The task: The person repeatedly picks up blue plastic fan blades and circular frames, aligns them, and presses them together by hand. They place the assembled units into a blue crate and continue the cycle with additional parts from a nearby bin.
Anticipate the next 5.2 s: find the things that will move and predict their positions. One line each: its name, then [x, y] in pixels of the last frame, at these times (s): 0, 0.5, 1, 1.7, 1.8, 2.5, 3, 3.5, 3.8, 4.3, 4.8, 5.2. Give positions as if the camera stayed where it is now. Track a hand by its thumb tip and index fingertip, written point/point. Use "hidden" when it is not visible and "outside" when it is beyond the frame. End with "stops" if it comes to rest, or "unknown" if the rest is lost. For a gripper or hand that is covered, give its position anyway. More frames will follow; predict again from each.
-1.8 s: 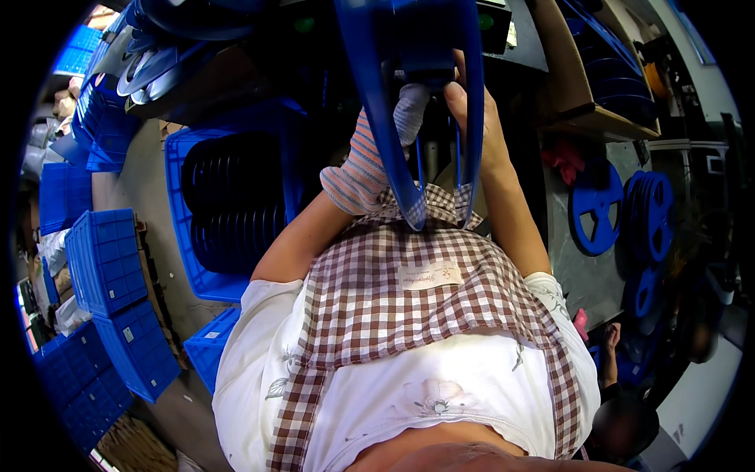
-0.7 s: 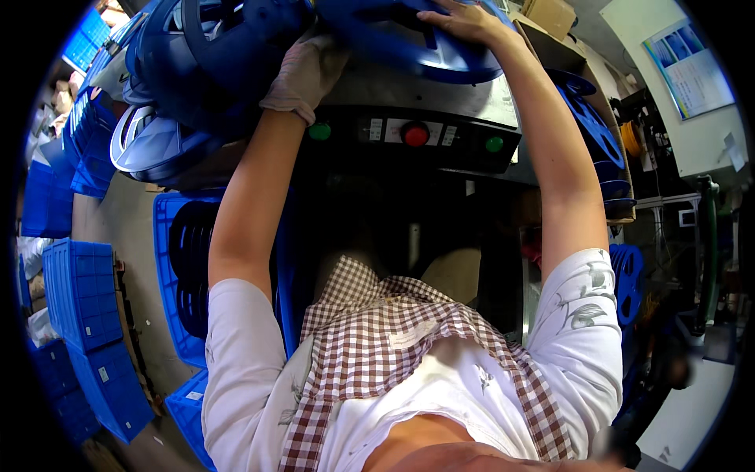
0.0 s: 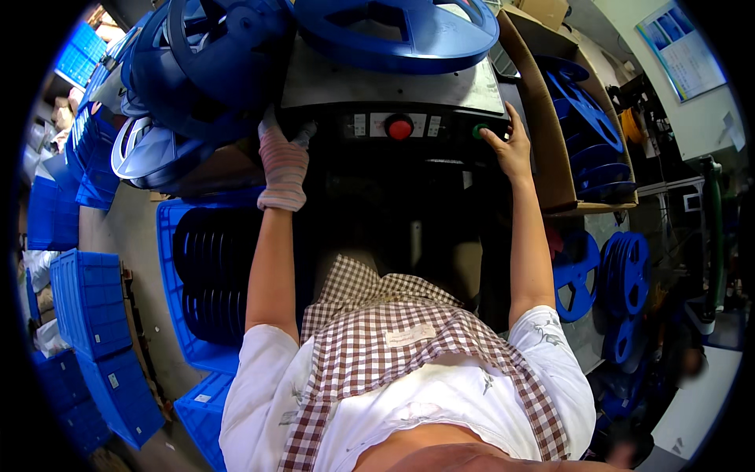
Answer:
blue plastic reel: [398, 26] [398, 26] [382, 32] [386, 30] [374, 33] [199, 283] [214, 275] [221, 279] hidden hidden hidden hidden
blue reel half with hub: [210, 61] [210, 61] [210, 61] [210, 61] [210, 61] hidden hidden hidden hidden [193, 28] [204, 32] [170, 22]
left hand: [307, 129]/[279, 104] [315, 93]/[307, 61] [328, 56]/[343, 26] [320, 35]/[330, 16] [297, 35]/[305, 15] [135, 282]/[128, 271] [177, 273]/[167, 258] [198, 267]/[189, 254] [162, 231]/[153, 218] [220, 46]/[207, 14] [212, 53]/[197, 37] [165, 41]/[161, 8]
right hand: [479, 130]/[504, 103] [442, 200]/[441, 186] [402, 263]/[401, 255] [400, 260]/[398, 251] [398, 258]/[396, 250] [406, 255]/[402, 250] [418, 261]/[415, 256] [417, 262]/[413, 257] [410, 266]/[407, 260] [428, 245]/[424, 229] [599, 120]/[604, 113] [600, 120]/[595, 112]

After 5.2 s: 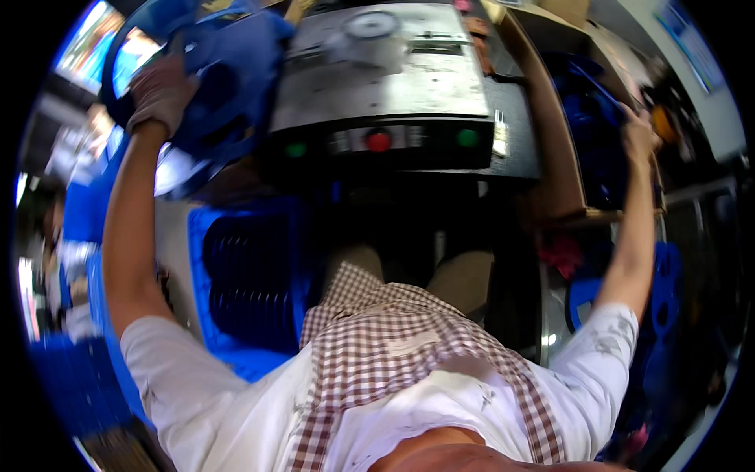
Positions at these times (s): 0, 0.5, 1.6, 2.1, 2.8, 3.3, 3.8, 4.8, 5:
blue reel half with hub: [189, 65] [213, 156] [442, 242] [324, 238] [311, 225] [320, 224] [342, 224] [376, 93] [385, 56]
blue three-spoke reel disc: [602, 94] [576, 126] [476, 319] [458, 234] [398, 240] [403, 233] [425, 224] [379, 75] [382, 37]
left hand: [191, 74]/[180, 47] [205, 211]/[164, 170] [376, 251]/[418, 240] [346, 277]/[350, 216] [361, 254]/[344, 210] [366, 250]/[352, 206] [377, 258]/[367, 213] [289, 115]/[297, 97] [302, 74]/[311, 59]
right hand: [627, 114]/[623, 105] [568, 148]/[582, 132] [437, 233]/[399, 199] [400, 233]/[403, 170] [374, 248]/[387, 186] [379, 241]/[382, 192] [380, 255]/[390, 199] [390, 70]/[392, 31] [376, 27]/[382, 2]

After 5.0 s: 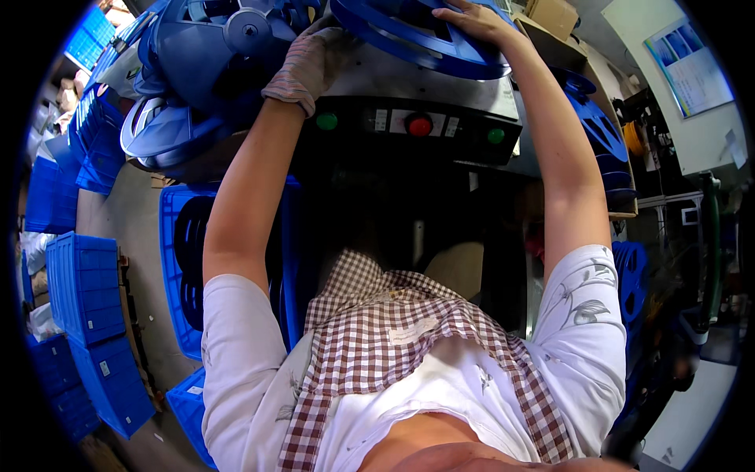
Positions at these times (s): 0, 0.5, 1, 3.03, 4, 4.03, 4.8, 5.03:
blue reel half with hub: [419, 41] [443, 48] [445, 44] [185, 313] [218, 262] [217, 262] hidden hidden
blue three-spoke reel disc: [422, 24] [449, 28] [449, 24] [180, 308] [222, 261] [221, 261] hidden hidden
blue reel half with hub: [226, 50] [226, 50] [226, 50] hidden hidden hidden [203, 44] [172, 28]
left hand: [344, 37]/[354, 26] [338, 104]/[306, 63] [336, 128]/[305, 93] [108, 312]/[100, 278] [177, 251]/[169, 236] [180, 251]/[173, 237] [166, 57]/[141, 54] [123, 80]/[121, 68]
right hand: [434, 14]/outside [540, 56]/[556, 17] [521, 157]/[541, 136] [413, 258]/[409, 252] [422, 261]/[418, 256] [422, 261]/[418, 256] [416, 269]/[413, 260] [474, 263]/[470, 246]

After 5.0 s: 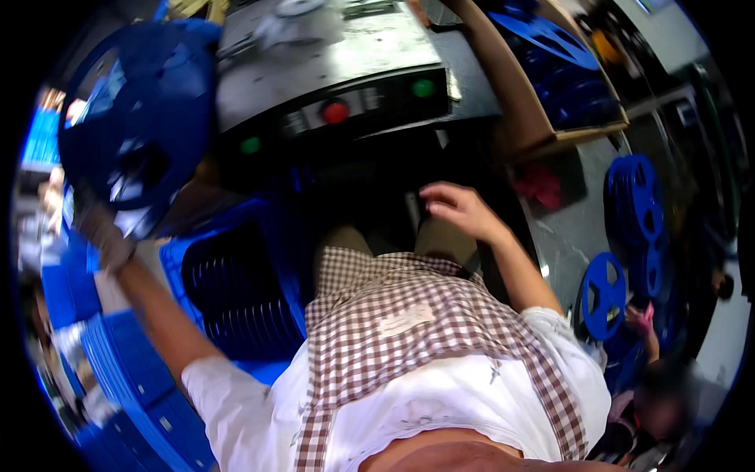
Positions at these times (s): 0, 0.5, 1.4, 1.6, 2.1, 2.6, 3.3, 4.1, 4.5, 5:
blue reel half with hub: [139, 116] [253, 276] [344, 262] [347, 262] [264, 242] [287, 226] [334, 193] [320, 9] [305, 26] [311, 15]
blue three-spoke reel disc: [545, 39] [543, 44] [532, 78] [566, 80] [370, 228] [376, 209] [408, 159] outside [305, 3] outside
left hand: [118, 161]/[114, 154] [170, 258]/[168, 247] [363, 276]/[324, 259] [350, 290]/[322, 259] [315, 251]/[283, 208] unknown
right hand: [434, 206]/[426, 192] [537, 54]/[542, 43] [544, 76]/[547, 52] [570, 82]/[581, 57] [354, 232]/[343, 175] [360, 207]/[353, 153] [357, 195]/[352, 136] outside outside [444, 85]/[464, 32]

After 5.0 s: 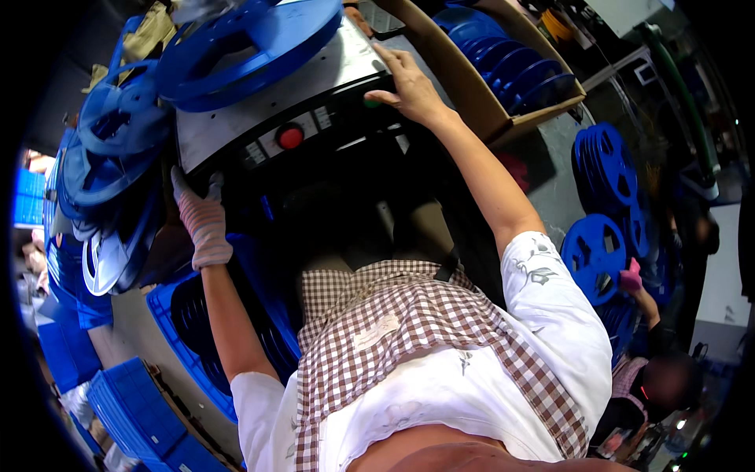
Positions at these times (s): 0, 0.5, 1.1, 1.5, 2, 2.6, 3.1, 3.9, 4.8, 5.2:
blue reel half with hub: [254, 59] [254, 59] [237, 67] [215, 89] [197, 379] [218, 332] hidden hidden hidden hidden
blue three-spoke reel disc: [248, 45] [248, 45] [234, 53] [214, 81] [189, 374] [220, 329] hidden hidden hidden hidden
blue three-spoke reel disc: [545, 92] [531, 89] [566, 55] [512, 86] [452, 104] [400, 104] [344, 169] [220, 341] [400, 131] [416, 132]
left hand: [210, 177]/[175, 165] [197, 162]/[173, 134] [206, 97]/[211, 74] [162, 107]/[164, 93] [155, 408]/[139, 392] [197, 335]/[188, 328] [219, 293]/[192, 277] [233, 241]/[239, 217] [94, 185]/[92, 175] [64, 218]/[62, 213]
right hand: [368, 95]/[377, 47] [524, 70]/[553, 78] [619, 90]/[609, 75] [622, 173]/[594, 153] [617, 157]/[588, 132] [592, 126]/[559, 105] [524, 112]/[483, 123] [283, 300]/[259, 270] [440, 183]/[373, 161] [448, 185]/[379, 162]

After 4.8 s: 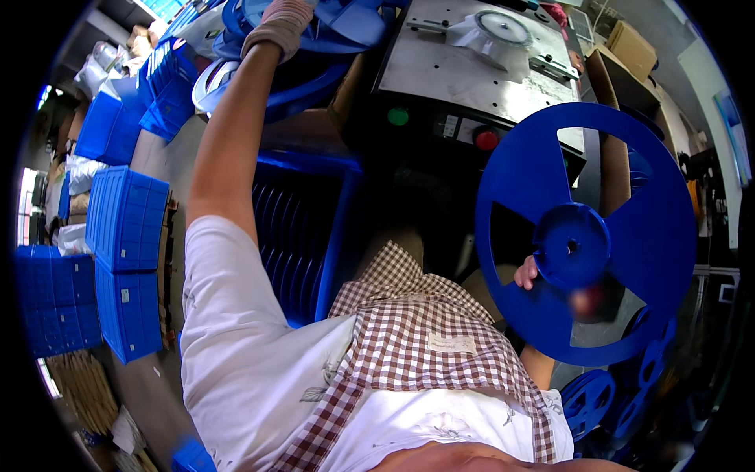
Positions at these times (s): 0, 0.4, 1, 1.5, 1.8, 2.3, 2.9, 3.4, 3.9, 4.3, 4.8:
blue three-spoke reel disc: [580, 238] [592, 254] [485, 355] [539, 300] [431, 268] [473, 274] [491, 242] [487, 144] [534, 31] [543, 43] [543, 43]
blue reel half with hub: [319, 18] [321, 20] [513, 285] [372, 245] [335, 250] [382, 245] [410, 246] [468, 171] [525, 57] [537, 68] [537, 68]
left hand: [296, 24]/[298, 14] [237, 23]/[237, 18] [408, 223]/[382, 175] [416, 245]/[417, 198] [404, 239]/[409, 201] [418, 232]/[424, 201] [424, 226]/[434, 202] [404, 127]/[425, 116] [418, 13]/outside [409, 120]/[375, 69] [389, 122]/[362, 90]
right hand: [575, 294]/[550, 239] [582, 303]/[557, 247] [523, 348]/[495, 302] [492, 274]/[493, 205] [456, 259]/[478, 191] [470, 252]/[483, 191] [467, 250]/[479, 188] [529, 171]/[533, 97] [546, 23]/outside [610, 125]/[640, 86] [574, 181]/[607, 160]

